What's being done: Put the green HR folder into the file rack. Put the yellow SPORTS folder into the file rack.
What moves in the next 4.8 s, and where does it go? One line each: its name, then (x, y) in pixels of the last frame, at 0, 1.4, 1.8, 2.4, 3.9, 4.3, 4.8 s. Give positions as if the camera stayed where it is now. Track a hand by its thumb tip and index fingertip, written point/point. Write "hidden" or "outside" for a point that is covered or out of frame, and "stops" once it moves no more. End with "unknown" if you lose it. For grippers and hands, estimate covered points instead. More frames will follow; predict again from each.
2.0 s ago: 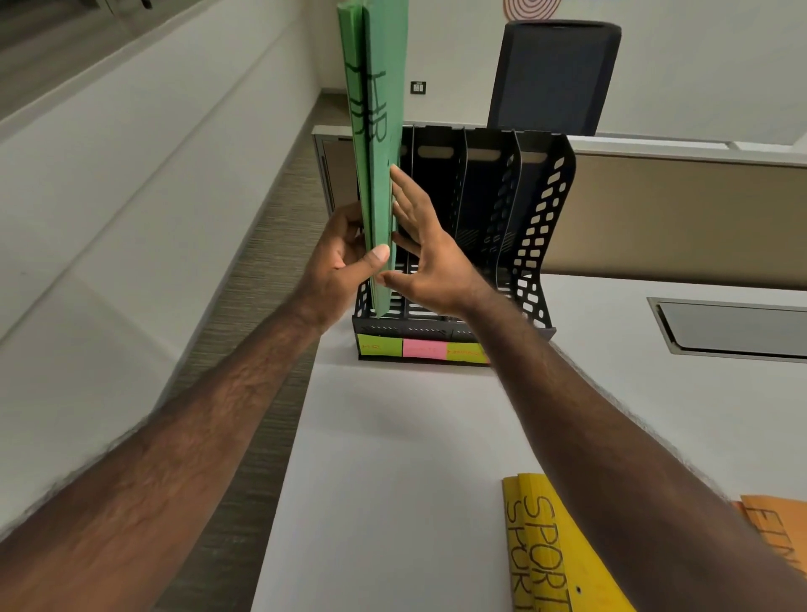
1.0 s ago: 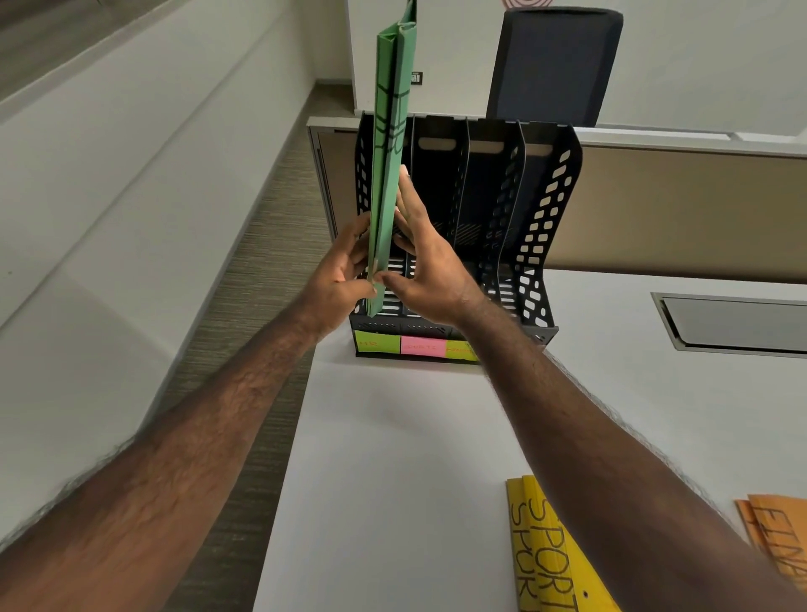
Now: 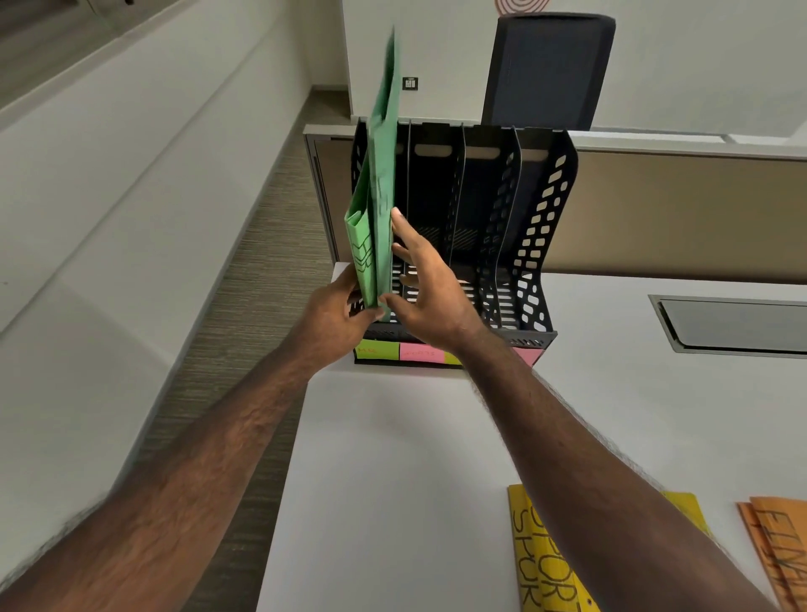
yellow SPORTS folders: (552, 570) (552, 570) (552, 570) (552, 570) outside outside outside
left hand: (386, 312)/(379, 266) (417, 580)/(394, 498) outside outside outside outside outside
right hand: (384, 300)/(401, 209) (472, 585)/(506, 502) outside outside outside outside outside

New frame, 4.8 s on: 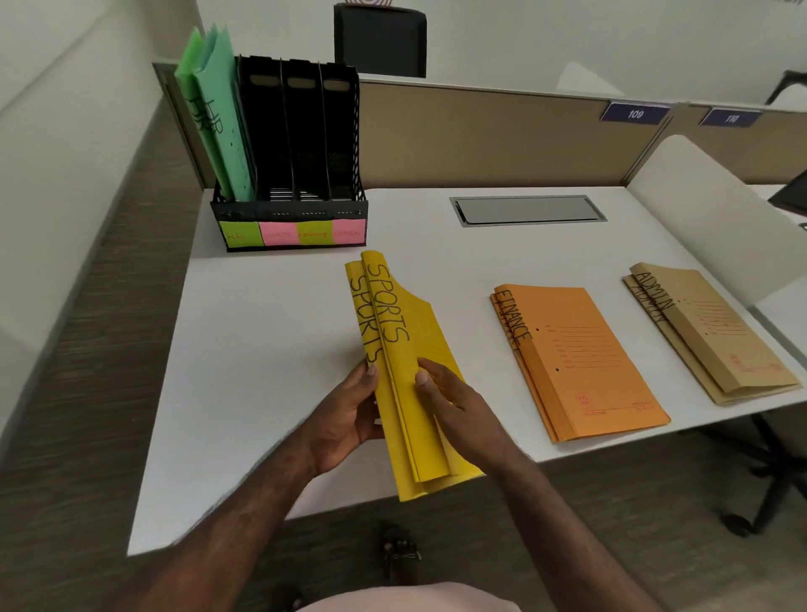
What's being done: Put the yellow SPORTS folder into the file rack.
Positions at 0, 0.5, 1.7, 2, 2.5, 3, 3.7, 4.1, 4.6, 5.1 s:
yellow SPORTS folders: (406, 372) (339, 355) (255, 46) (250, 37) (248, 74) (254, 91) (256, 99) (247, 102) (263, 115) (253, 110)
left hand: (377, 366)/(391, 357) (326, 357)/(339, 326) (256, 77)/(251, 57) (245, 58)/(246, 37) (254, 133)/(239, 91) (263, 154)/(254, 118) (267, 165)/(257, 132) (262, 184)/(257, 157) (260, 189)/(257, 170) (254, 184)/(252, 176)
right hand: (422, 375)/(419, 355) (361, 367)/(367, 328) (287, 104)/(282, 60) (276, 86)/(274, 47) (274, 121)/(278, 79) (279, 134)/(280, 89) (280, 142)/(283, 98) (271, 145)/(278, 95) (275, 165)/(299, 116) (284, 183)/(291, 156)

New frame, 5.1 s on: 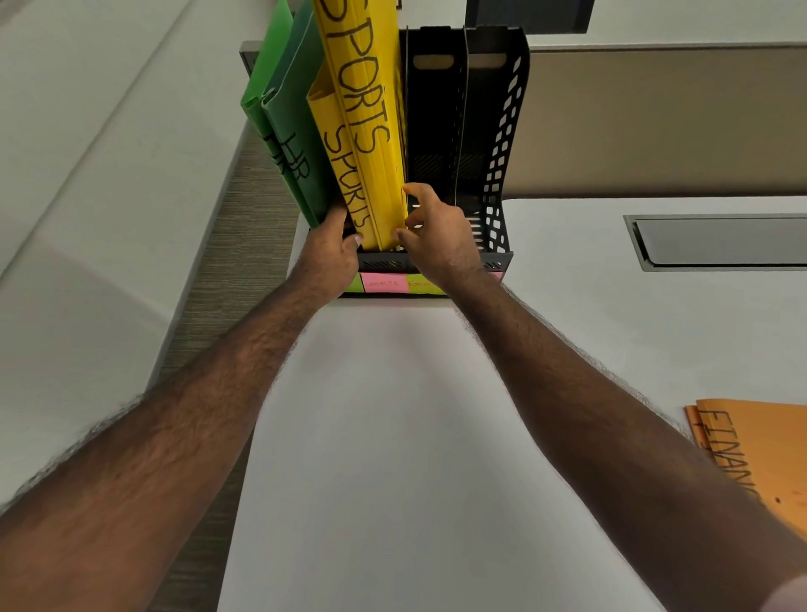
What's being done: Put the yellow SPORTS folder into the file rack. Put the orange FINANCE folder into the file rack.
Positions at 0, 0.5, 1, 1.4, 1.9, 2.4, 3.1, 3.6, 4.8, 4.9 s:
yellow SPORTS folders: (363, 126) (360, 124) (353, 126) (361, 144) stops
left hand: (357, 236)/(356, 221) (375, 244)/(358, 213) (369, 245)/(351, 209) (362, 258)/(331, 209) (367, 332)/(328, 268) (411, 470)/(392, 401) outside outside outside/(784, 595) outside/(791, 604)
right hand: (397, 232)/(410, 188) (390, 237)/(403, 210) (389, 243)/(406, 208) (400, 255)/(423, 208) (405, 326)/(437, 271) (441, 478)/(492, 412) outside outside outside outside

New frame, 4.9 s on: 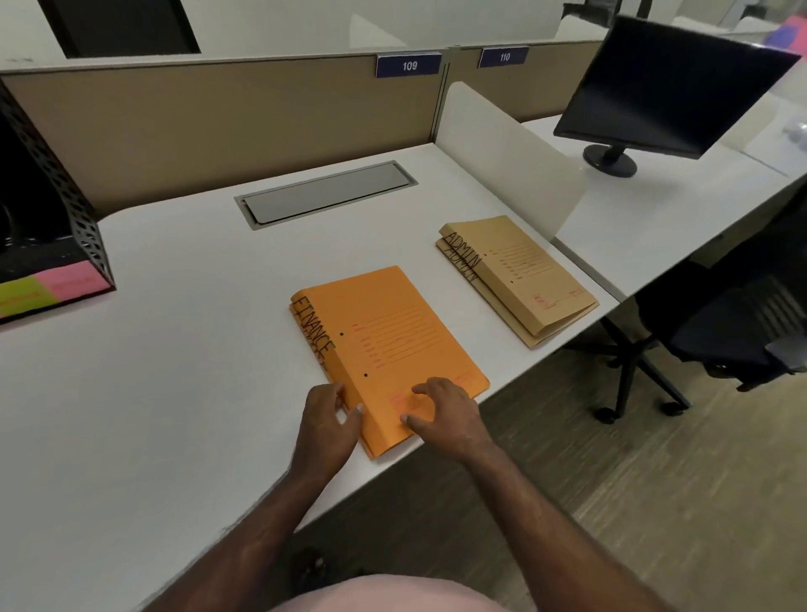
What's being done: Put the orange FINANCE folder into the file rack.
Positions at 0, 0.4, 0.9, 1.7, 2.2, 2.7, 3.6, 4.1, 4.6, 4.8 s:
orange FINANCE folders: (387, 355) (387, 355) (382, 357) (374, 351) (329, 367) (242, 382) (97, 337) (142, 333) (194, 372) (175, 368)
left hand: (362, 405)/(345, 385) (355, 402)/(340, 384) (349, 389)/(325, 385) (373, 365)/(361, 369) (323, 403)/(302, 388) (180, 466)/(178, 432) (52, 398)/outside (93, 375)/(52, 338) (133, 409)/(109, 373) (112, 407)/(82, 367)
right hand: (402, 412)/(415, 383) (413, 393)/(426, 367) (438, 373)/(452, 339) (437, 366)/(446, 343) (393, 382)/(402, 364) (302, 371)/(328, 349) (146, 362)/(159, 324) (147, 344)/(165, 314) (161, 375)/(186, 341) (141, 374)/(166, 340)

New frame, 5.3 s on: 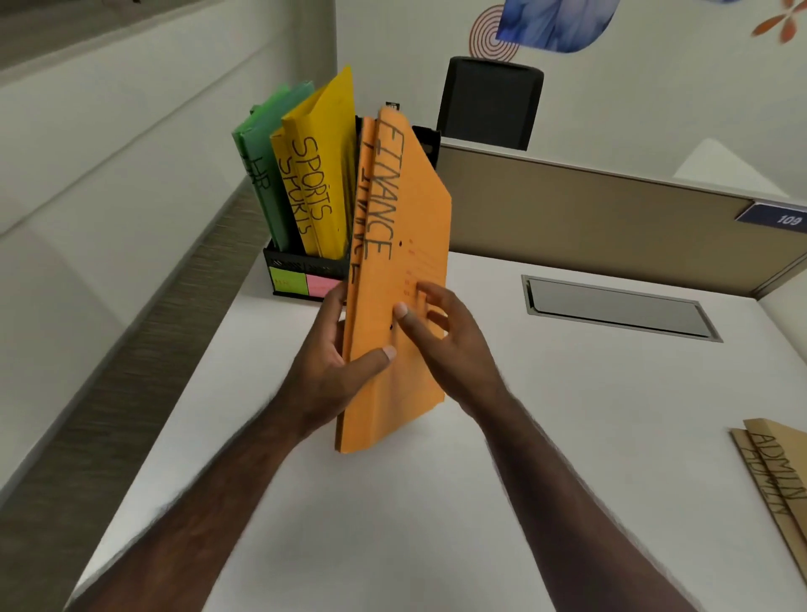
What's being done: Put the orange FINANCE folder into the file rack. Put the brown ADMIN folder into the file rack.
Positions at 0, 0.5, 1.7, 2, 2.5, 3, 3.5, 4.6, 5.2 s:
orange FINANCE folders: (393, 275) (355, 137) (368, 133) (367, 137) (369, 154) (380, 155) (375, 193) (367, 191) (367, 191)
left hand: (393, 340)/(364, 268) (357, 202)/(326, 137) (360, 206)/(347, 138) (360, 217)/(357, 162) (357, 225)/(359, 187) (361, 231)/(368, 185) (351, 249)/(355, 206) (439, 361)/(436, 315) (608, 535)/(611, 466)
right hand: (398, 299)/(420, 275) (356, 177)/(378, 158) (364, 209)/(384, 128) (370, 209)/(383, 132) (371, 219)/(381, 146) (358, 218)/(394, 150) (356, 243)/(390, 183) (440, 362)/(491, 318) (650, 561)/(737, 513)

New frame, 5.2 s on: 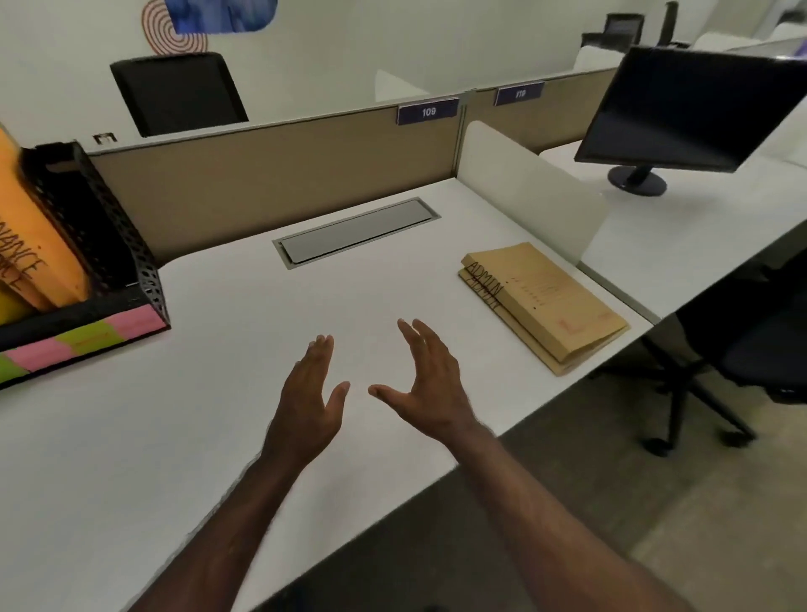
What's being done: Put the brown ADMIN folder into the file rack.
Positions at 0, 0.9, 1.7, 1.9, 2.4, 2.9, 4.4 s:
brown ADMIN folders: (542, 303) (542, 303) (542, 303) (542, 303) (542, 303) (538, 302) (496, 330)
left hand: (352, 389)/(331, 342) (487, 380)/(474, 339) (520, 329)/(513, 303) (531, 316)/(520, 292) (535, 301)/(519, 283) (520, 300)/(495, 305) (506, 342)/(477, 319)
right hand: (372, 386)/(408, 320) (506, 375)/(548, 323) (554, 326)/(590, 286) (568, 310)/(599, 278) (574, 302)/(601, 281) (575, 313)/(598, 297) (537, 359)/(545, 319)

